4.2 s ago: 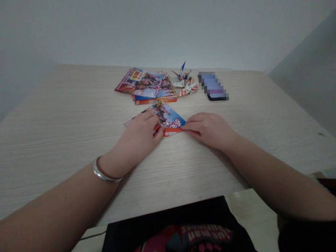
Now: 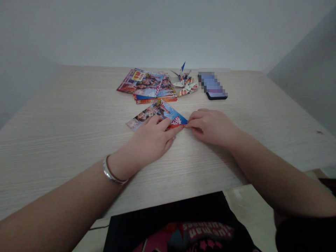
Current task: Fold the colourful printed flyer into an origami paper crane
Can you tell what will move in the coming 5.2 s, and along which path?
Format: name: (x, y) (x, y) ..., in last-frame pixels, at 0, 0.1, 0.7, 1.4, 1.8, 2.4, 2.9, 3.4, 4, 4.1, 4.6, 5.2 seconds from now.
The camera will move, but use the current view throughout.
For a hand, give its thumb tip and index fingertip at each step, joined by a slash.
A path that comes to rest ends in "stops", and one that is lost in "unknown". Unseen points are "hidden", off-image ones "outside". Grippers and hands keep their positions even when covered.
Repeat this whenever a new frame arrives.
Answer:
folded colourful flyer: (161, 116) (161, 116) (166, 118) (171, 113) (171, 113) (173, 115) (173, 113) (173, 114) (173, 117) (174, 117) (172, 115) (174, 111)
left hand: (175, 137)/(182, 127) (175, 138)/(181, 127) (163, 141)/(169, 136) (176, 145)/(180, 129) (175, 141)/(178, 129) (168, 134)/(157, 135) (164, 129)/(166, 129) (177, 127)/(170, 129) (175, 124)/(172, 129) (173, 122)/(170, 126) (166, 118)/(164, 124) (166, 116)/(168, 116)
right hand: (192, 128)/(187, 129) (192, 128)/(187, 129) (197, 127)/(193, 129) (200, 124)/(199, 126) (197, 124)/(198, 126) (198, 125)/(200, 126) (190, 125)/(186, 125) (186, 126)/(183, 126) (188, 126)/(189, 126) (192, 124)/(191, 124) (201, 118)/(199, 118) (193, 119)/(193, 121)

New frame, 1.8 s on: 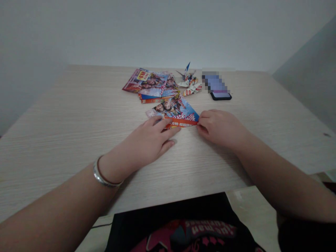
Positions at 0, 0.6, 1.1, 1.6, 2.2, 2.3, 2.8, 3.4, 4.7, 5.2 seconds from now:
folded colourful flyer: (172, 113) (174, 115) (175, 113) (175, 114) (175, 118) (175, 118) (173, 116) (175, 112) (179, 115) (180, 115)
left hand: (176, 141)/(179, 129) (169, 134)/(158, 135) (165, 130)/(167, 129) (178, 127)/(171, 129) (176, 124)/(173, 129) (173, 122)/(170, 127) (167, 119)/(165, 124) (167, 117)/(169, 117) (160, 125)/(159, 127) (165, 125)/(168, 124)
right hand: (198, 125)/(200, 128) (199, 126)/(202, 128) (191, 126)/(188, 126) (188, 127)/(184, 127) (189, 127)/(190, 127) (193, 125)/(193, 125) (202, 119)/(201, 119) (194, 121)/(194, 122) (203, 126)/(206, 126) (193, 137)/(194, 137)

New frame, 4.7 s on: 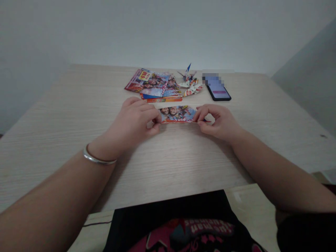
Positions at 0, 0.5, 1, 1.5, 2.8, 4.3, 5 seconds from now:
folded colourful flyer: (175, 114) (176, 114) (175, 122) (177, 124) (185, 123) (187, 120) (187, 120)
left hand: (157, 123)/(156, 125) (162, 123)/(165, 122) (168, 133)/(165, 130) (166, 132)/(172, 123) (170, 139)/(178, 131) (174, 147)/(180, 133) (173, 148)/(179, 133)
right hand: (198, 125)/(201, 125) (189, 135)/(189, 135) (195, 123)/(184, 120) (188, 137)/(185, 135) (191, 123)/(196, 127) (184, 125)/(187, 125) (184, 125)/(187, 124)

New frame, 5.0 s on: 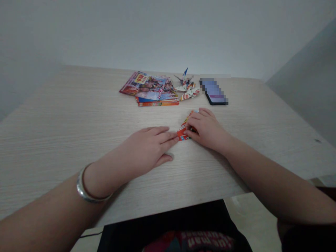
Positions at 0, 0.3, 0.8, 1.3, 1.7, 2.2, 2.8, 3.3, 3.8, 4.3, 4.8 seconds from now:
left hand: (173, 157)/(179, 140) (172, 156)/(177, 142) (172, 155)/(177, 142) (174, 153)/(174, 149) (172, 153)/(176, 143) (172, 152)/(177, 143) (172, 150)/(171, 147) (175, 153)/(177, 144) (176, 159)/(179, 139) (177, 161)/(181, 140) (178, 160)/(182, 138)
right hand: (184, 131)/(186, 130) (184, 132)/(187, 130) (182, 134)/(185, 130) (180, 137)/(187, 136) (181, 136)/(186, 137) (181, 134)/(185, 134) (181, 134)/(185, 134) (187, 130)/(189, 130) (187, 127)/(189, 120) (184, 126)/(184, 114) (189, 127)/(191, 116)

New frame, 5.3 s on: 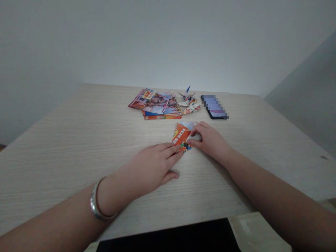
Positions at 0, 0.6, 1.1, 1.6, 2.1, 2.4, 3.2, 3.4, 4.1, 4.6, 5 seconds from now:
left hand: (178, 174)/(184, 153) (178, 175)/(184, 154) (178, 175)/(183, 156) (178, 176)/(183, 156) (174, 175)/(180, 159) (177, 178)/(175, 165) (177, 167)/(177, 160) (175, 159)/(177, 156) (181, 149)/(174, 153) (179, 147)/(172, 155) (169, 146)/(166, 152)
right hand: (188, 140)/(192, 138) (184, 148)/(193, 142) (195, 143)/(202, 138) (198, 134)/(201, 135) (181, 152)/(189, 145) (180, 152)/(191, 145) (190, 154)/(185, 150) (190, 153)/(185, 150) (188, 145)/(187, 146) (192, 145)/(190, 146) (203, 138)/(199, 138)

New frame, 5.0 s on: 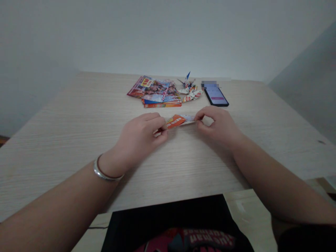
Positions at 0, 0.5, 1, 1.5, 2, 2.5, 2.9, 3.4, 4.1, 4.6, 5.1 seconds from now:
folded colourful flyer: (181, 121) (183, 123) (182, 130) (188, 128) (189, 122) (178, 127) (179, 129) (178, 130) (177, 133) (177, 136) (175, 136)
left hand: (166, 130)/(162, 136) (163, 129)/(165, 130) (168, 132)/(165, 136) (166, 136)/(164, 140) (159, 134)/(158, 138) (167, 140)/(174, 129) (168, 145)/(173, 130) (171, 146)/(176, 132) (171, 143)/(168, 117) (166, 139)/(170, 136) (157, 142)/(158, 145)
right hand: (199, 123)/(196, 123) (193, 122)/(190, 121) (186, 126)/(184, 129) (197, 118)/(197, 122) (202, 114)/(200, 116) (193, 132)/(189, 133) (187, 136)/(186, 122) (186, 137)/(186, 127) (190, 139)/(182, 124) (191, 136)/(183, 129) (194, 134)/(187, 132)

